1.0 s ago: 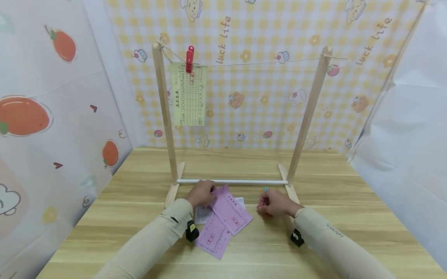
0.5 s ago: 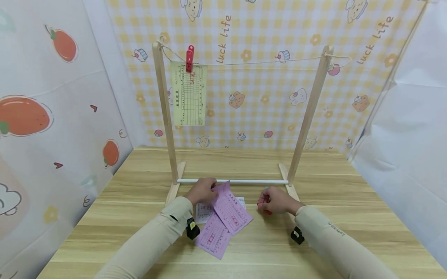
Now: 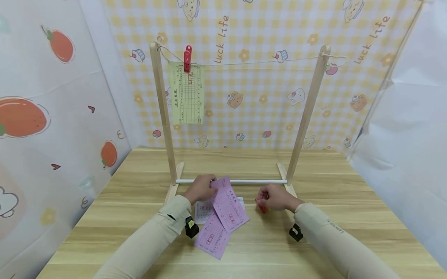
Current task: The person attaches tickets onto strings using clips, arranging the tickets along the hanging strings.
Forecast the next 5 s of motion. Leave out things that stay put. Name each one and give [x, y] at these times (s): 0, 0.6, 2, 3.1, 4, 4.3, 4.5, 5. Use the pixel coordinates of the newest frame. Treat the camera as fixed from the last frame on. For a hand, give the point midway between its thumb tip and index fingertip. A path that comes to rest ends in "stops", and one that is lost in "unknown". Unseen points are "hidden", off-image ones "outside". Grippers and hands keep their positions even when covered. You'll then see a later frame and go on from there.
pink paper ticket: [229, 204] [227, 200] [226, 187] [227, 173] [227, 162] [228, 158] [228, 154] [228, 145]
red clip: [261, 206] [260, 202] [257, 191] [252, 182] [251, 177] [250, 174] [250, 172] [250, 168]
left hand: [213, 190] [214, 186] [216, 173] [218, 158] [217, 149] [218, 146] [217, 143] [219, 137]
right hand: [257, 204] [256, 200] [254, 190] [249, 181] [248, 176] [247, 173] [246, 170] [246, 166]

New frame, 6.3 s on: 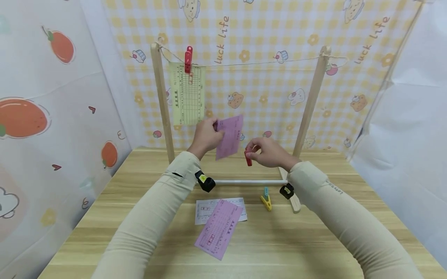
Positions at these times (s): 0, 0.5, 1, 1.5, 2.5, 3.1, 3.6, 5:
pink paper ticket: [229, 137] [230, 135] [229, 132] [231, 124] [231, 111] [231, 106] [232, 102] [229, 97]
red clip: [248, 158] [247, 151] [247, 143] [247, 133] [247, 117] [247, 108] [246, 99] [239, 65]
left hand: [218, 131] [220, 126] [221, 123] [222, 116] [220, 101] [221, 92] [220, 87] [216, 81]
right hand: [244, 155] [244, 149] [244, 141] [246, 129] [245, 111] [245, 100] [244, 90] [238, 54]

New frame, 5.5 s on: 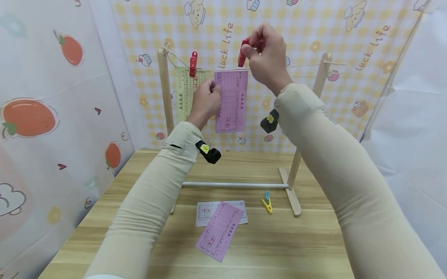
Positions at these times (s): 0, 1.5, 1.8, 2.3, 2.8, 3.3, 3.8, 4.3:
red clip: [243, 53] [228, 66] [228, 67] [228, 69] stops
right hand: [246, 42] [233, 53] [233, 55] [232, 58] [232, 61] [226, 62] [228, 61] [235, 65]

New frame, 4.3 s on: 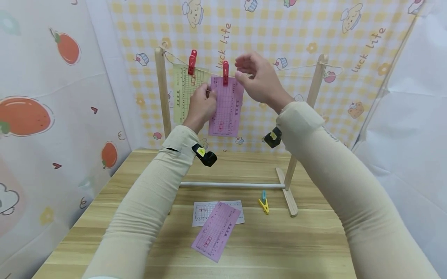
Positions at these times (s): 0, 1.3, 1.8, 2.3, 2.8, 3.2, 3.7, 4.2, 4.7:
left hand: [213, 90] [206, 119] [202, 138] [203, 153] [206, 171] [211, 188] [216, 203] [218, 213] [216, 218]
right hand: [232, 66] [252, 111] [255, 135] [260, 154] [261, 171] [261, 185] [260, 192] [259, 199] [260, 201]

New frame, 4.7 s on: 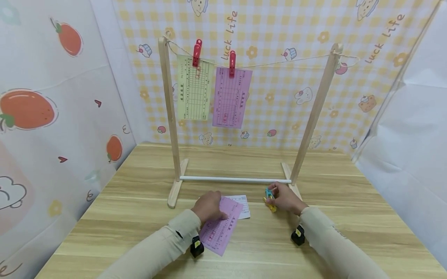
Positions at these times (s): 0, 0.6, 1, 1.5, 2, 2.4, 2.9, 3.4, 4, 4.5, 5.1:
pink paper ticket: [221, 226] [221, 225] [220, 225] [220, 224] [218, 224] [219, 222] [220, 222] [220, 219] [220, 214] [222, 209] [226, 199]
yellow clip: [270, 205] [270, 204] [270, 204] [270, 204] [269, 203] [269, 202] [270, 200] [271, 198] [270, 194] [271, 191] [271, 186]
left hand: [221, 214] [223, 212] [222, 215] [221, 214] [221, 214] [220, 213] [221, 214] [220, 206] [222, 200] [225, 197] [229, 191]
right hand: [265, 197] [267, 197] [264, 200] [265, 201] [265, 201] [264, 201] [265, 201] [267, 199] [266, 196] [266, 192] [266, 186]

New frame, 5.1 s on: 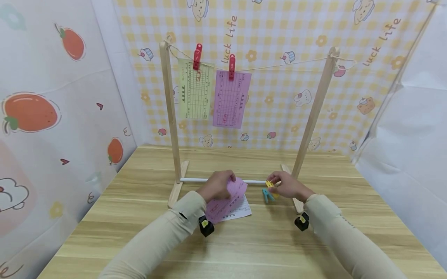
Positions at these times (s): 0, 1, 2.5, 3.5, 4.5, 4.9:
pink paper ticket: [226, 200] [235, 187] [246, 164] [253, 148] [257, 133] [259, 126]
yellow clip: [271, 187] [271, 176] [273, 162] [274, 149] [277, 135] [277, 130]
left hand: [229, 192] [236, 176] [244, 158] [248, 144] [248, 130] [249, 119]
right hand: [266, 187] [266, 176] [268, 161] [270, 146] [273, 129] [273, 124]

